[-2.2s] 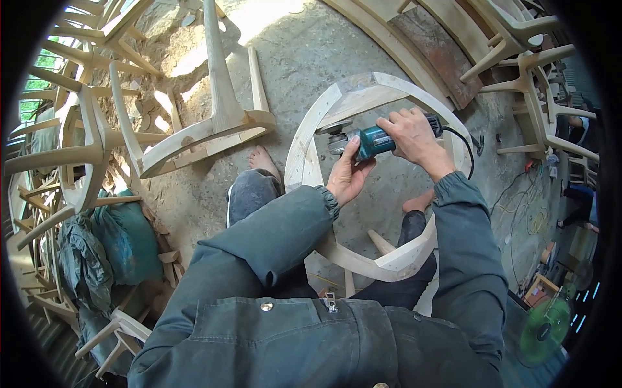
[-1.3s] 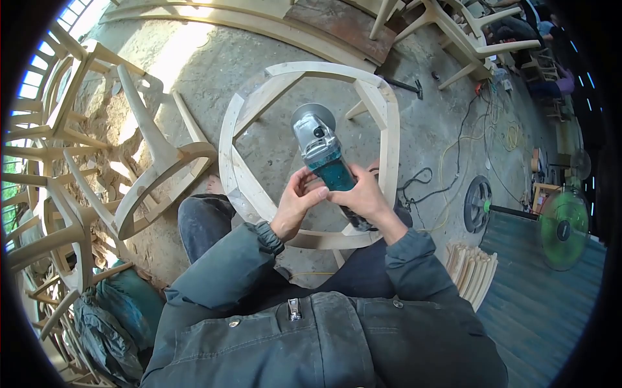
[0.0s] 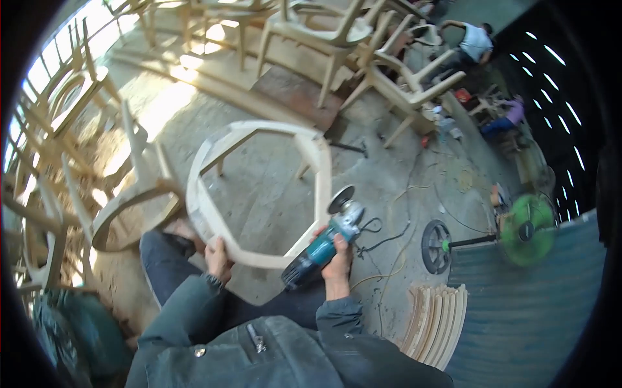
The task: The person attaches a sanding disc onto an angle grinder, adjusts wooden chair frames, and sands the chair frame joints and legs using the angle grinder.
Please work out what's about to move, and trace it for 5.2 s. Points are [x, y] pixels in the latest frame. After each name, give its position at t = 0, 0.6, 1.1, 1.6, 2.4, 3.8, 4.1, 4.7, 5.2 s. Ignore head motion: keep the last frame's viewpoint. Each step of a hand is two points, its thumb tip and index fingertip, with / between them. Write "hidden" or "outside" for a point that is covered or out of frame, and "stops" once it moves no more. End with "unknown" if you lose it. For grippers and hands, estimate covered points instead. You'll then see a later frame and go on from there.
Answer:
teal angle grinder: [323, 246] [284, 232] [239, 213] [213, 160] [219, 173] [244, 118] [231, 128] [275, 115] [285, 121]
pale wooden chair frame: [260, 192] [264, 170] stops
left hand: [220, 238]/[219, 237] [218, 211]/[209, 211] [173, 198]/[172, 200] [162, 186]/[164, 187] [162, 185]/[163, 186] [166, 177]/[167, 179] [177, 175]/[178, 176] [179, 175]/[179, 176] [190, 179]/[188, 180]
right hand: [338, 236]/[329, 226] [287, 212]/[283, 209] [219, 210]/[233, 190] [194, 154]/[207, 148] [201, 171]/[213, 155] [229, 102]/[238, 107] [213, 119]/[224, 118] [264, 93]/[272, 102] [275, 98]/[286, 106]

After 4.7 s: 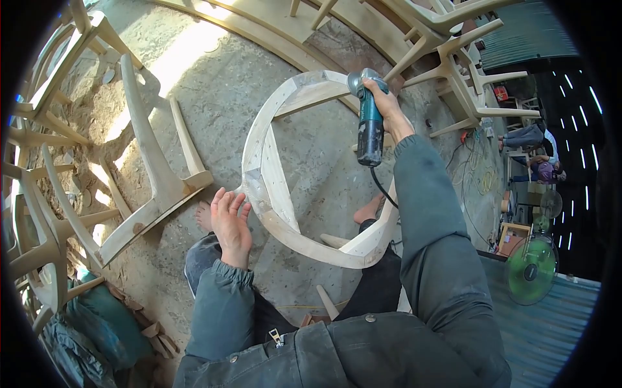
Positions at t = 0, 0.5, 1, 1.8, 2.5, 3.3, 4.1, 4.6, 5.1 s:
teal angle grinder: [369, 114] [381, 127] [422, 173] [418, 227] [427, 203] [408, 271] [339, 281] [300, 227] [361, 300]
left hand: [226, 194]/[223, 188] [240, 194]/[233, 189] [243, 195]/[236, 189] [247, 190]/[242, 189] [246, 189]/[236, 185] [252, 189]/[239, 186] [191, 210]/[196, 206] [186, 200]/[191, 195] [296, 285]/[294, 276]
right hand: [364, 80]/[364, 90] [380, 95]/[381, 101] [427, 147]/[424, 150] [419, 210]/[418, 204] [426, 186]/[423, 178] [405, 264]/[410, 245] [322, 284]/[330, 248] [272, 226]/[287, 188] [361, 302]/[361, 266]

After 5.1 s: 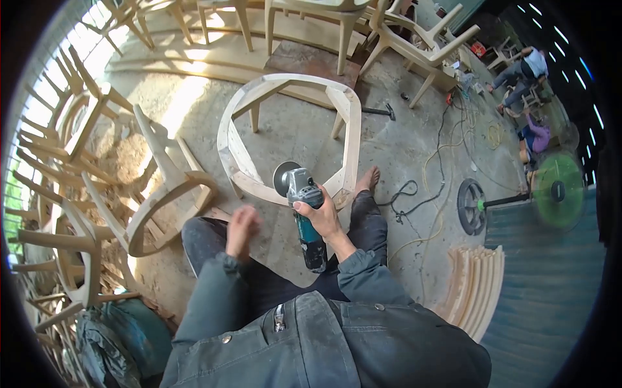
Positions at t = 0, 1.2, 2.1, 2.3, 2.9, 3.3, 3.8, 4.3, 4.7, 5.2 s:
teal angle grinder: [306, 213] [338, 230] [390, 211] [391, 209] [395, 214] [388, 210] [382, 212] [387, 216] [382, 217] [378, 220]
left hand: [252, 211]/[254, 209] [345, 275]/[331, 254] [305, 282]/[299, 285] [307, 272]/[297, 274] [204, 277]/[209, 286] [215, 276]/[228, 274] [206, 253]/[211, 269] [226, 252]/[207, 240] [415, 321]/[404, 318] [377, 317]/[384, 334]
right hand: [295, 205]/[303, 186] [344, 226]/[336, 213] [419, 196]/[391, 192] [419, 195]/[392, 192] [418, 199]/[394, 196] [411, 195]/[386, 195] [407, 197]/[379, 196] [413, 201]/[385, 197] [409, 201]/[381, 199] [407, 202]/[381, 198]

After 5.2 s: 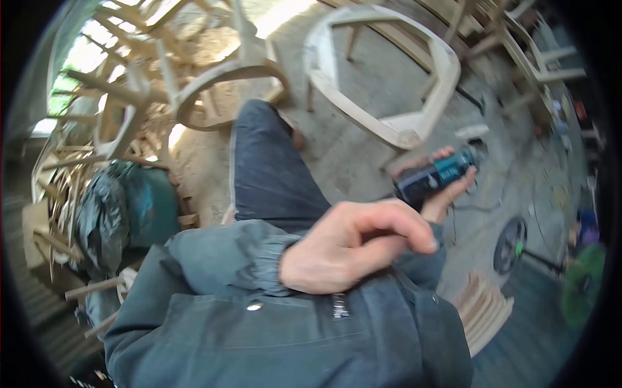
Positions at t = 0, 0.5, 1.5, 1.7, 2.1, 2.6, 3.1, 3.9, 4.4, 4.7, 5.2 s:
teal angle grinder: [439, 173] [444, 176] [442, 175] [442, 174] [441, 173] [442, 172] [446, 174] [453, 163] [441, 171] [440, 172] [468, 132]
left hand: [417, 232]/[414, 263] [401, 229]/[380, 248] outside/[475, 365] outside/[470, 384] outside/[477, 379] [482, 371]/[501, 362] [461, 71]/[522, 130] [497, 176]/[496, 234] outside outside outside/[463, 382]

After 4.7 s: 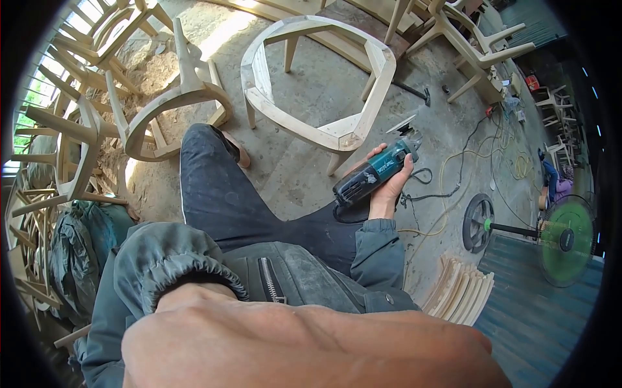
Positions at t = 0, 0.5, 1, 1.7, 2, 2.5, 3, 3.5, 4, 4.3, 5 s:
teal angle grinder: [380, 168] [403, 123] [383, 167] [390, 168] [395, 164] [397, 166] [406, 166] [406, 164] [400, 167] [387, 183] [383, 184]
pale wooden chair frame: [317, 82] [317, 82] [317, 82] [317, 82] [326, 78] [287, 84] [282, 79] [275, 83] [294, 92] [296, 86] [302, 81]
left hand: outside outside/[401, 377] [340, 130]/[342, 126] [293, 129]/[286, 136] [292, 122]/[291, 124] [231, 112]/[231, 122] [226, 111]/[233, 121] [219, 113]/[225, 120] [243, 130]/[242, 136] [262, 143]/[261, 150] [266, 140]/[268, 143]
right hand: [410, 155]/[388, 146] [412, 154]/[388, 146] [413, 156]/[387, 148] [422, 160]/[397, 149] [424, 160]/[402, 147] [421, 160]/[401, 149] [428, 165]/[409, 154] [428, 162]/[409, 151] [428, 162]/[406, 151] [415, 169]/[393, 163] [413, 169]/[388, 163]

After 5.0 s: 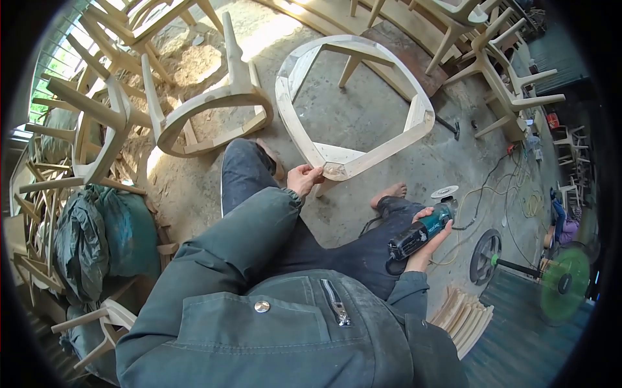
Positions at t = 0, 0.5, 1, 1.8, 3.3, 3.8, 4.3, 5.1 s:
teal angle grinder: [426, 228] [424, 224] [426, 228] [431, 232] [432, 231] [434, 235] [441, 239] [443, 249]
pale wooden chair frame: [354, 107] [365, 94] stops
tan wooden chair frame: [207, 97] [207, 97] [213, 99] [206, 112] [216, 118] [178, 81] outside [355, 82]
left hand: [321, 167]/[320, 169] [239, 99]/[230, 93] [227, 110]/[213, 94] [252, 176]/[246, 150] [208, 100]/[215, 86] [164, 4]/[169, 3] [455, 3]/outside [393, 169]/[415, 144]
right hand: [453, 219]/[433, 210] [450, 213]/[430, 204] [453, 216]/[434, 208] [457, 223]/[440, 215] [455, 222]/[438, 215] [457, 226]/[438, 218] [463, 236]/[447, 223] [464, 245]/[450, 233]

